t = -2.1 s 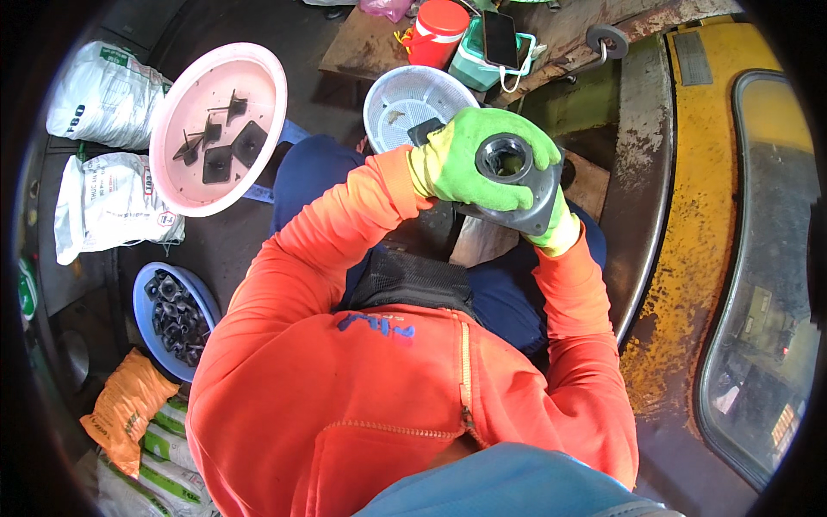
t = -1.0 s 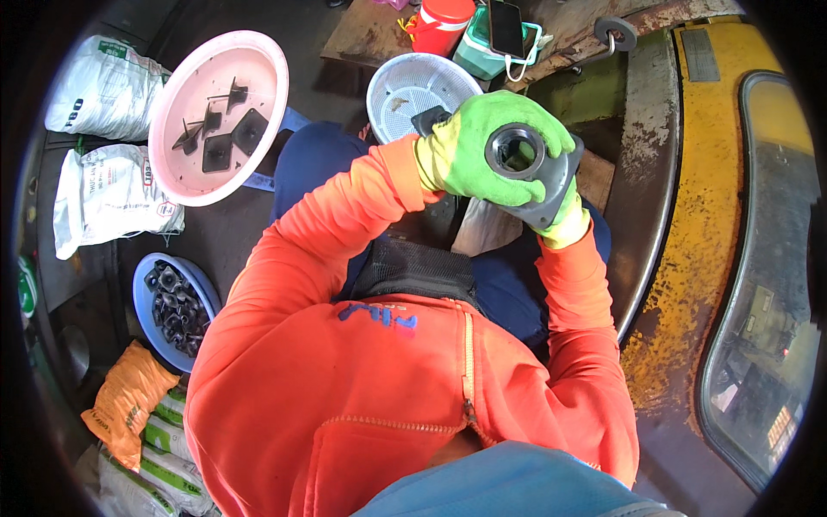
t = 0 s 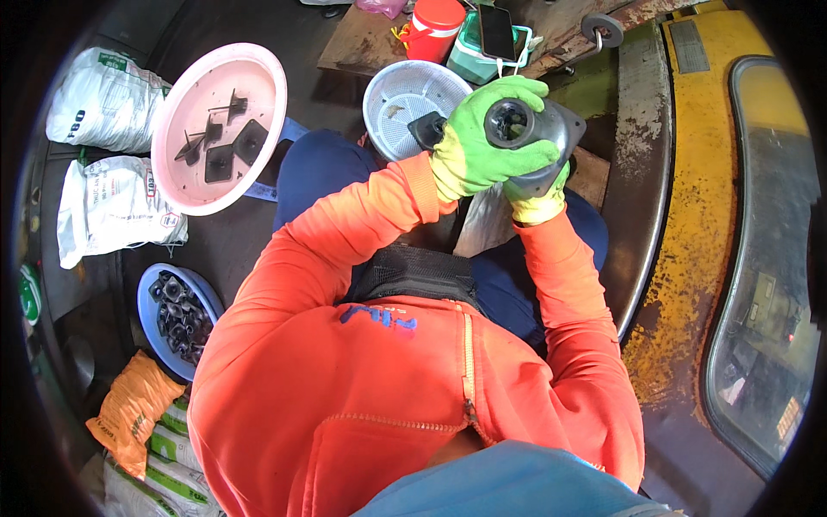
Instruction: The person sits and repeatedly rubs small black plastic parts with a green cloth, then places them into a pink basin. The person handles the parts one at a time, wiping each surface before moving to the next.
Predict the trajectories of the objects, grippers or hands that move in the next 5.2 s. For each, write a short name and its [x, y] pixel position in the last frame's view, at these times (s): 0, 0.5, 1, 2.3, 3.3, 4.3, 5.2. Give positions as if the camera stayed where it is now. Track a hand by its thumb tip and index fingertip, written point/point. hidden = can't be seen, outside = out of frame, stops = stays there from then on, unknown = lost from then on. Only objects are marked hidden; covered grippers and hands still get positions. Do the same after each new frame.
black plastic horn with square flange: [530, 137] [516, 165] [497, 143] [499, 84] [464, 84] [457, 80] [494, 111]
trimming knife with black and green handle: hidden hidden hidden [528, 116] hidden hidden [546, 125]
left hand: [543, 162]/[539, 107] [521, 196]/[541, 154] [491, 187]/[526, 143] [462, 86]/[483, 78] [441, 52]/[486, 59] [456, 93]/[473, 32] [485, 101]/[500, 70]
right hand: [486, 134]/[494, 107] [474, 186]/[473, 140] [504, 147]/[486, 116] [495, 110]/[506, 93] [520, 103]/[532, 82] [485, 127]/[480, 106] [517, 114]/[522, 88]

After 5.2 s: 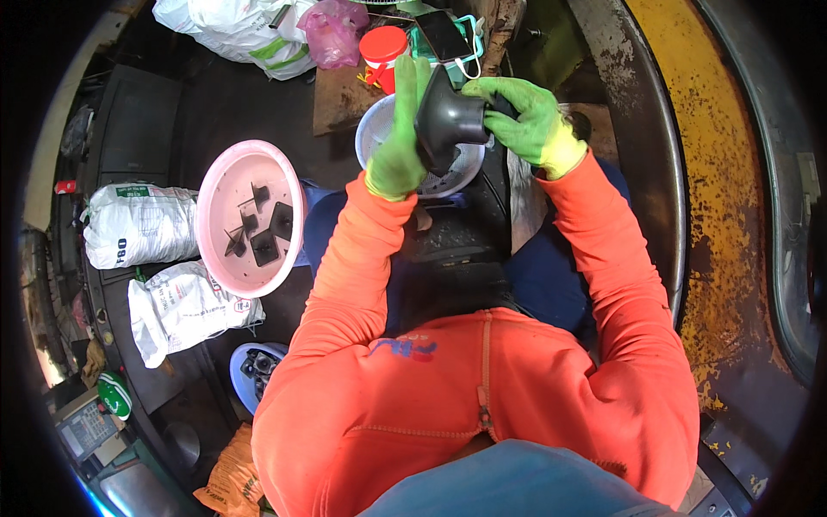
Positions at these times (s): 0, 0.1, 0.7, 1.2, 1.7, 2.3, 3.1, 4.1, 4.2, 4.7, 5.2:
black plastic horn with square flange: [448, 119] [446, 132] [412, 125] [400, 127] [399, 119] [412, 127] [285, 212] hidden hidden hidden hidden
black plastic horn with square flange: [441, 163] [441, 163] [441, 163] [441, 163] [441, 163] [441, 163] [441, 163] [441, 163] [442, 164] [445, 96] [471, 121]
trimming knife with black and green handle: [503, 106] [492, 127] [462, 113] [453, 125] [451, 134] [474, 172] [463, 124] [508, 107] [511, 110] hidden hidden
left hand: [428, 118]/[441, 77] [383, 95]/[454, 83] [384, 114]/[427, 81] [380, 129]/[407, 65] [398, 139]/[386, 57] [439, 150]/[384, 71] [229, 226]/[266, 167] [442, 144]/[429, 115] [458, 150]/[440, 123] [463, 106]/[435, 72] [491, 126]/[460, 93]
right hand: [471, 110]/[460, 85] [481, 125]/[461, 104] [463, 124]/[447, 98] [455, 141]/[448, 121] [450, 145]/[438, 137] [461, 135]/[438, 158] [447, 95]/[434, 93] [499, 74]/[485, 74] [501, 71]/[488, 78] [488, 115]/[480, 97] [446, 150]/[437, 117]

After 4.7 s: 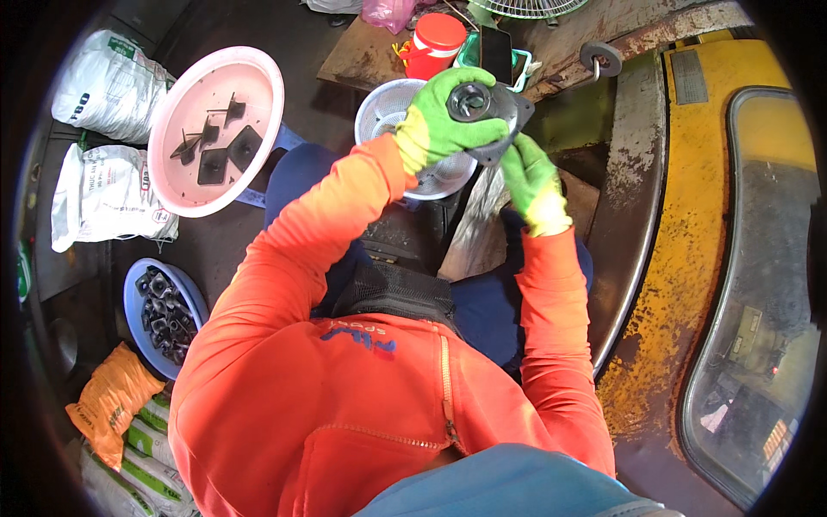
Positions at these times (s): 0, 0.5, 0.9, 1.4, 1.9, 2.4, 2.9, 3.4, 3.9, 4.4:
black plastic horn with square flange: [488, 116] [507, 154] [493, 182] [510, 159] [509, 168] [495, 188] [513, 155] [497, 191] [480, 214] [502, 159]
left hand: [496, 133]/[490, 90] [524, 170]/[511, 125] [494, 204]/[515, 166] [515, 183]/[524, 135] [524, 189]/[515, 135] [499, 212]/[516, 172] [498, 193]/[533, 125] [503, 214]/[522, 172] [472, 250]/[506, 215] [498, 194]/[537, 129]
right hand: [506, 151]/[507, 132] [461, 164]/[471, 130] [460, 197]/[465, 152] [467, 167]/[482, 132] [463, 169]/[475, 138] [468, 193]/[465, 164] [469, 161]/[480, 129] [459, 201]/[467, 155] [451, 232]/[452, 187] [459, 171]/[471, 134]

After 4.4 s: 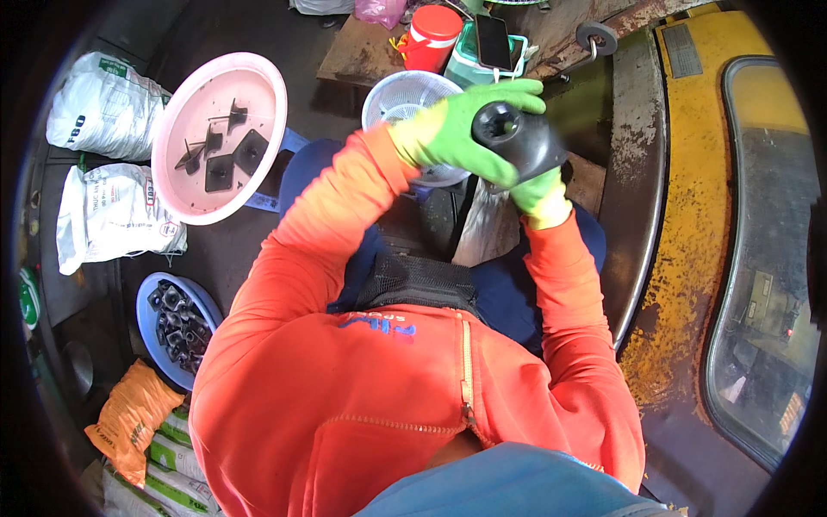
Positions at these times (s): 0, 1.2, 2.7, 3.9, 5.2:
black plastic horn with square flange: [513, 140] [490, 210] [488, 132] [501, 118] [456, 109]
trimming knife with black and green handle: hidden hidden [523, 157] [540, 144] [499, 125]
left hand: [513, 174]/[544, 109] [473, 229]/[524, 209] [489, 151]/[511, 98] [483, 133]/[499, 97] [444, 79]/[480, 77]
right hand: [471, 155]/[480, 118] [461, 217]/[459, 165] [515, 129]/[505, 116] [518, 118]/[523, 105] [502, 137]/[502, 112]

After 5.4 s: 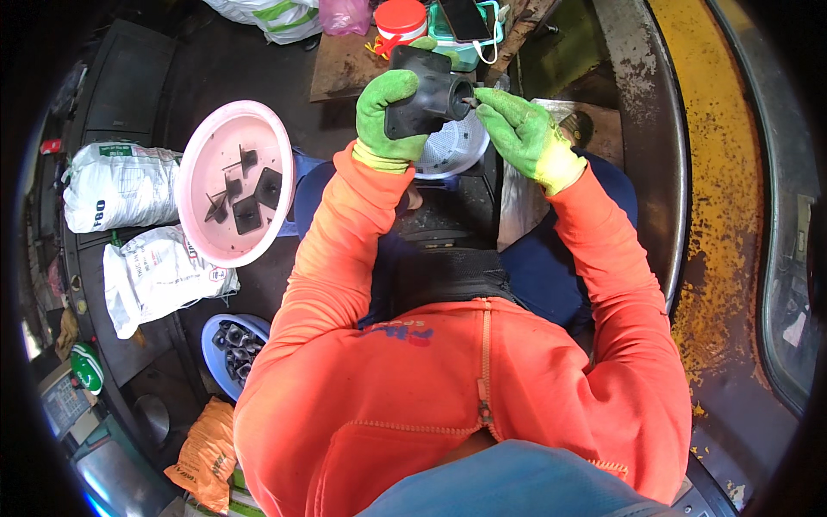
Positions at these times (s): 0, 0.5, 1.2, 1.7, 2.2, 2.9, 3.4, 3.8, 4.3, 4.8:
black plastic horn with square flange: [426, 94] [421, 88] [425, 82] [443, 113] [425, 104] [418, 106] [412, 98] [429, 112] [407, 95] [282, 180]
trimming knife with black and green handle: [476, 102] [467, 111] [511, 121] [522, 94] [472, 101] [464, 114] [449, 126] [478, 170] [502, 81] [443, 103]
left hand: [399, 79]/[435, 46] [416, 102]/[416, 38] [444, 123]/[399, 25] [423, 79]/[469, 68] [399, 85]/[441, 45] [395, 108]/[418, 46] [407, 126]/[407, 45] [447, 150]/[415, 76] [370, 84]/[406, 34] [231, 187]/[268, 136]
right hand: [479, 116]/[473, 94] [466, 118]/[451, 117] [500, 86]/[474, 94] [503, 100]/[489, 82] [477, 113]/[467, 91] [468, 130]/[458, 115] [456, 138]/[438, 136] [477, 133]/[454, 156] [500, 81]/[499, 66] [439, 109]/[436, 94]

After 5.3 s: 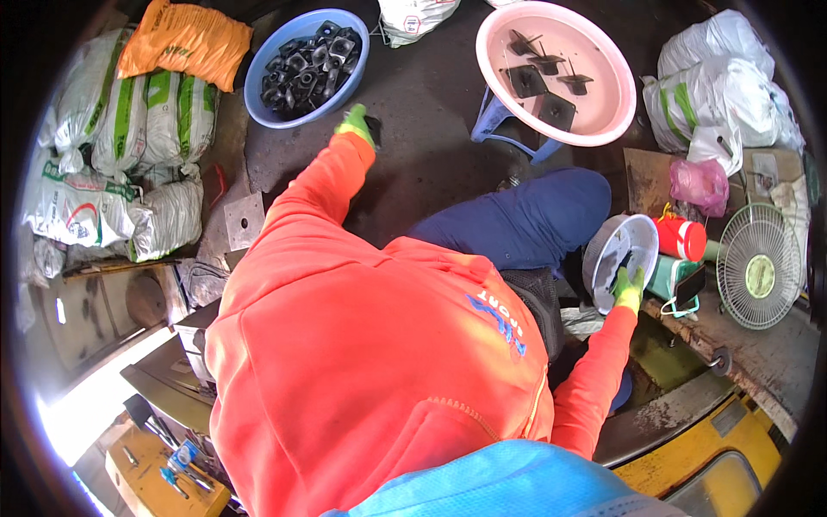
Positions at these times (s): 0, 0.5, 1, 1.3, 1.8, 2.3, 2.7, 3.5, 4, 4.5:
trimming knife with black and green handle: [620, 273] [623, 282] [613, 284] [603, 270] [687, 338] hidden hidden hidden hidden [702, 350]
yellow sliding machine door with window: [704, 485] [704, 485] [704, 485] [704, 485] [680, 510] [700, 480] [740, 467] stops
black plastic horn with square flange: hidden hidden hidden hidden hidden hidden hidden hidden outside [618, 126]
left hand: [360, 100]/[363, 108] [471, 57]/[485, 60] [616, 276]/[612, 266] [595, 271]/[592, 262] [671, 334]/[667, 327] [685, 332]/[685, 322] [674, 321]/[680, 313] [639, 349]/[641, 343] [690, 472]/[685, 466] [605, 138]/[608, 124]
right hand: [621, 269]/[639, 266] [614, 353]/[632, 342] outside outside outside [688, 511]/[685, 514] outside outside outside [712, 499]/outside

